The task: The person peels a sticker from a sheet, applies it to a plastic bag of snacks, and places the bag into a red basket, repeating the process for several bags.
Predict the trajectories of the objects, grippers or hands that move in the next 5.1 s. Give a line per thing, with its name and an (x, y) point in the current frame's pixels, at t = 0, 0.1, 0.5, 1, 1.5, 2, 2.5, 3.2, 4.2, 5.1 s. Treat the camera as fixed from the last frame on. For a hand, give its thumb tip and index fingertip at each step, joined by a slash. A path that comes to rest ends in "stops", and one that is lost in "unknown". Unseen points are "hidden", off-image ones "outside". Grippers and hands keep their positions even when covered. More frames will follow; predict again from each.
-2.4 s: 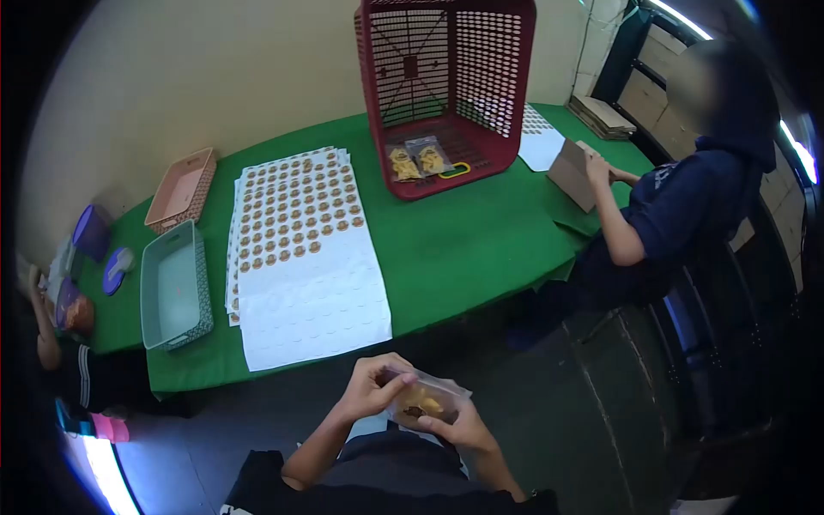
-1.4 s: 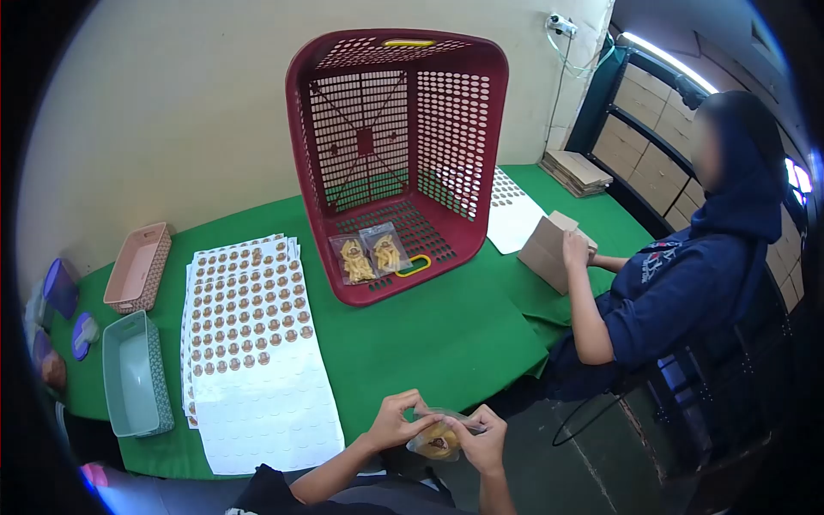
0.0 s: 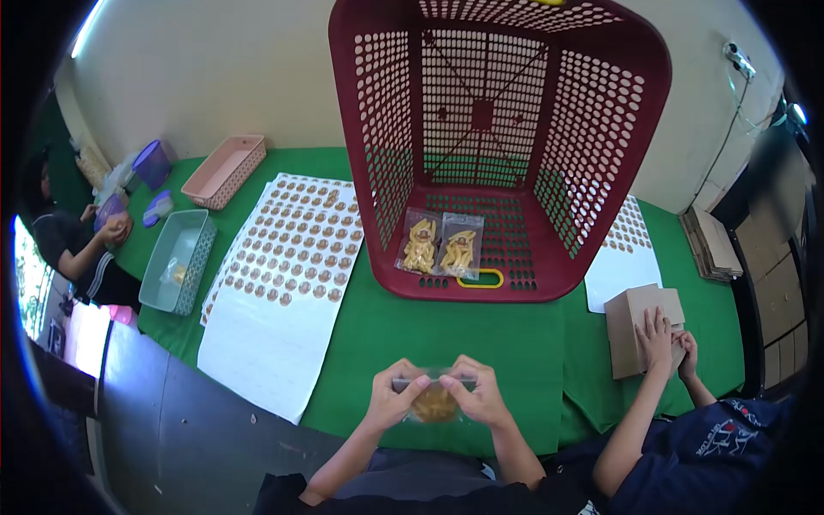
clear zip bag of yellow snack sticks: (434, 399) (440, 390) (438, 359) (427, 353) (423, 349) (516, 254) stops
left hand: (426, 383)/(424, 379) (442, 376)/(439, 365) (433, 350)/(427, 342) (439, 347)/(442, 340) (414, 345)/(412, 335) (399, 398)/(380, 379) (360, 425)/(350, 400) (200, 491)/(200, 483) (125, 403)/(130, 400) (165, 291)/(172, 273)
right hand: (443, 380)/(447, 386) (456, 366)/(458, 374) (454, 358)/(454, 346) (470, 337)/(476, 328) (446, 391)/(445, 361) (496, 320)/(535, 299) (374, 434)/(377, 400) (219, 491)/(213, 482) (137, 390)/(135, 384) (157, 316)/(163, 309)

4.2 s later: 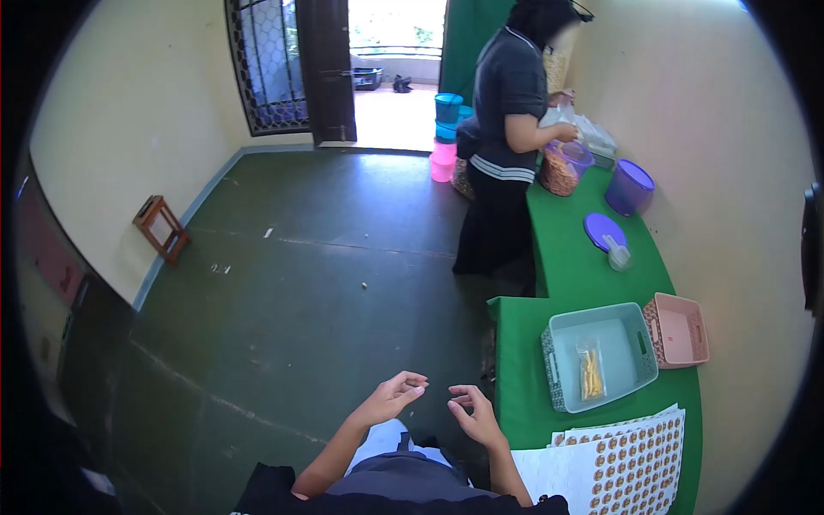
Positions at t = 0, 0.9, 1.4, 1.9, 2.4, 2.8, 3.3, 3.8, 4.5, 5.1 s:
clear zip bag of yellow snack sticks: (590, 370) (590, 370) (627, 350) (612, 349) (613, 451) (634, 469) (629, 469) (597, 495) outside outside
round brown logo sticker: hidden (588, 513) (588, 513) (588, 513) (588, 513) (588, 513) (588, 511) outside outside outside
left hand: (419, 389)/(422, 380) (579, 377)/(594, 364) (605, 362)/(614, 352) (606, 353)/(606, 341) (613, 452)/(614, 441) (633, 476)/(638, 462) (631, 474)/(635, 461) (596, 505)/(606, 479) outside/(603, 513) outside
right hand: (451, 404)/(454, 390) (567, 415)/(575, 416) (551, 431)/(559, 438) (580, 514)/outside outside outside outside outside outside outside

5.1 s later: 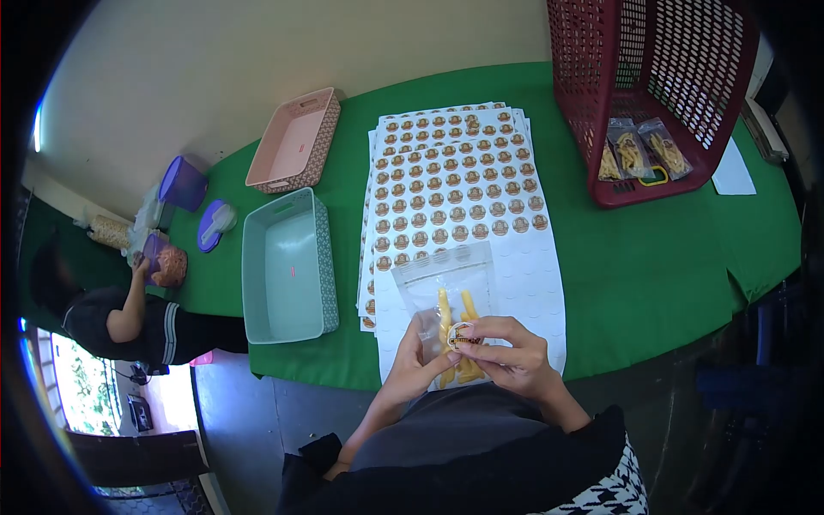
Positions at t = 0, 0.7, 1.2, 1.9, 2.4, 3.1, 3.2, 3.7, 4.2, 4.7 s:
clear zip bag of yellow snack sticks: (449, 319) (438, 334) (471, 355) (470, 426) (465, 466) outside outside (621, 492) (689, 419) (692, 365)
round brown logo sticker: (460, 336) (450, 337) (477, 364) (466, 421) (457, 459) outside outside (610, 489) (676, 419) (674, 367)
left hand: (459, 351)/(445, 310) (448, 347)/(437, 322) (471, 370)/(469, 342) (466, 415)/(472, 394) (480, 443)/(486, 438) outside outside (641, 482)/(636, 479) (703, 400)/(698, 398) (693, 343)/(685, 343)
right hand: (472, 356)/(463, 347) (468, 361)/(457, 353) (473, 387)/(543, 348) (461, 445)/(474, 432) (447, 476)/(459, 467) outside outside (644, 482)/(641, 481) (707, 423)/(706, 421) (711, 359)/(711, 365)

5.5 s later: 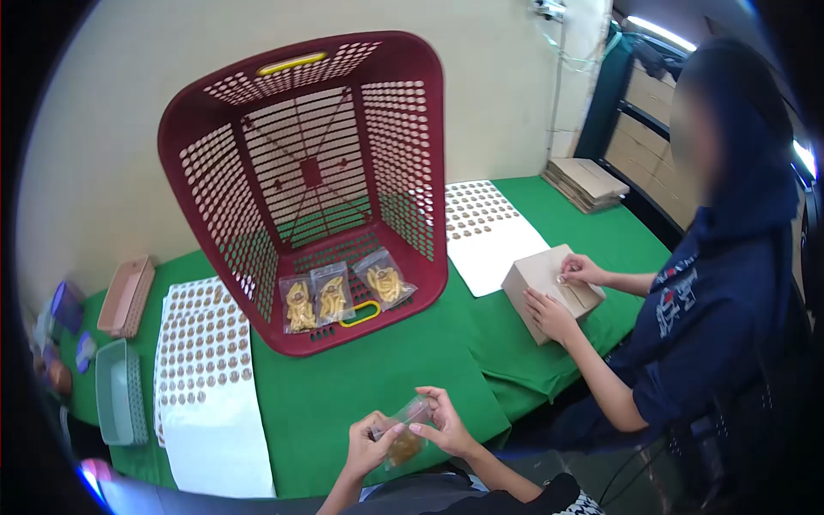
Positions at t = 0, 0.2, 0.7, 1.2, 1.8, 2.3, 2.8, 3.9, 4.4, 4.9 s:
clear zip bag of yellow snack sticks: (403, 435) (410, 433) (394, 377) (401, 353) (387, 378) (394, 384) (365, 383) (359, 278) (365, 272) (354, 272)
round brown logo sticker: (361, 438) (368, 422) (386, 380) (396, 357) (387, 379) (391, 382) (367, 382) (355, 270) (360, 265) hidden
left hand: (399, 426)/(388, 436) (395, 419)/(388, 429) (386, 389)/(379, 379) (411, 398)/(405, 374) (381, 377)/(373, 377) (386, 383)/(377, 382) (361, 383)/(356, 384) unknown
right hand: (409, 429)/(416, 394) (412, 415)/(408, 408) (407, 339)/(400, 324) (394, 366)/(398, 341) (389, 371)/(387, 368) (385, 372)/(390, 374) (393, 404)/(390, 385) (369, 288)/(371, 292) (374, 290)/(385, 275) (377, 306)/(380, 287)

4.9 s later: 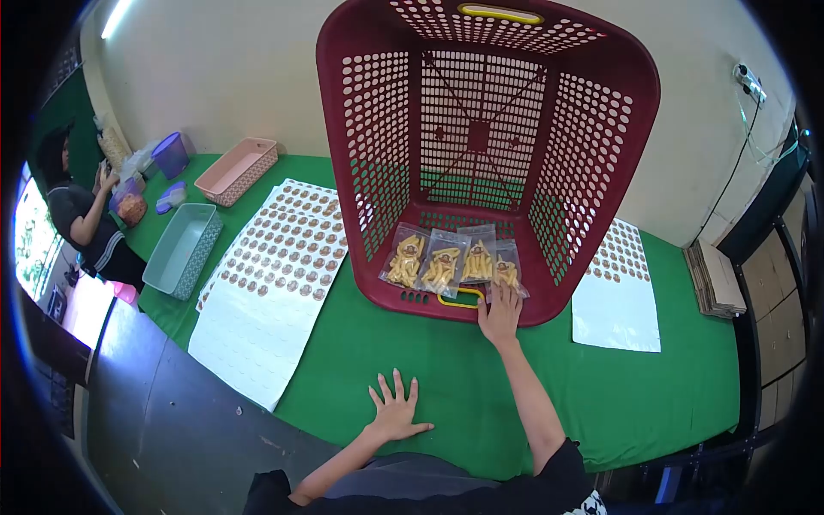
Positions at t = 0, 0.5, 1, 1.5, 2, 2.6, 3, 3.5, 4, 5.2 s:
left hand: (434, 427)/(412, 380) (428, 426)/(411, 381) (415, 426)/(403, 384) (254, 417)/(247, 389) (170, 423)/(167, 413) (157, 347)/(156, 339) (179, 330)/(183, 323) (199, 336)/(212, 324) unknown
right hand: (482, 301)/(495, 284) (424, 416)/(430, 395) (457, 426)/(458, 428) (320, 411)/(322, 416) (210, 381)/(214, 387) (236, 307)/(249, 286) (246, 309)/(262, 290) (241, 303)/(253, 295) (241, 305)/(251, 298) (243, 302)/(254, 283)

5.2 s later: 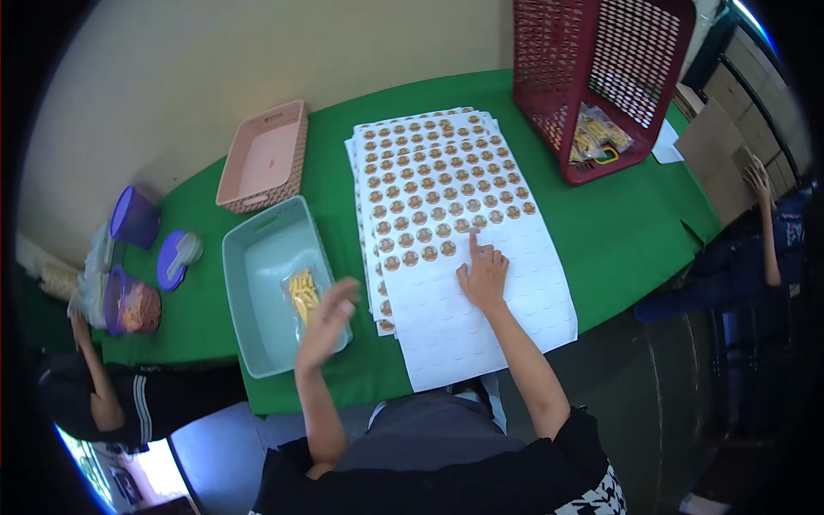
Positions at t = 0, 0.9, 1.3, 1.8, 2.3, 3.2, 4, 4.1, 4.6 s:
clear zip bag of yellow snack sticks: (304, 297) (303, 284) (454, 317) (584, 436) (647, 458) (694, 400) (683, 279) (676, 273) (645, 260)
round brown logo sticker: (474, 232) (542, 281) (583, 348) (610, 481) (641, 502) (696, 413) (683, 291) (676, 286) (643, 270)
left hand: (351, 307)/(351, 284) (319, 308)/(292, 280) (471, 333)/(465, 296) (570, 445)/(588, 433) (619, 446)/(626, 423) (689, 426)/(697, 392) (688, 303)/(683, 275) (682, 292)/(675, 268) (652, 259)/(644, 250)
right hand: (466, 268)/(476, 233) (554, 297)/(555, 286) (590, 350)/(596, 344) (627, 494)/(608, 419) (656, 514)/(641, 462) (695, 424)/(705, 420) (689, 303)/(696, 292) (683, 297)/(689, 285) (651, 262)/(660, 259)

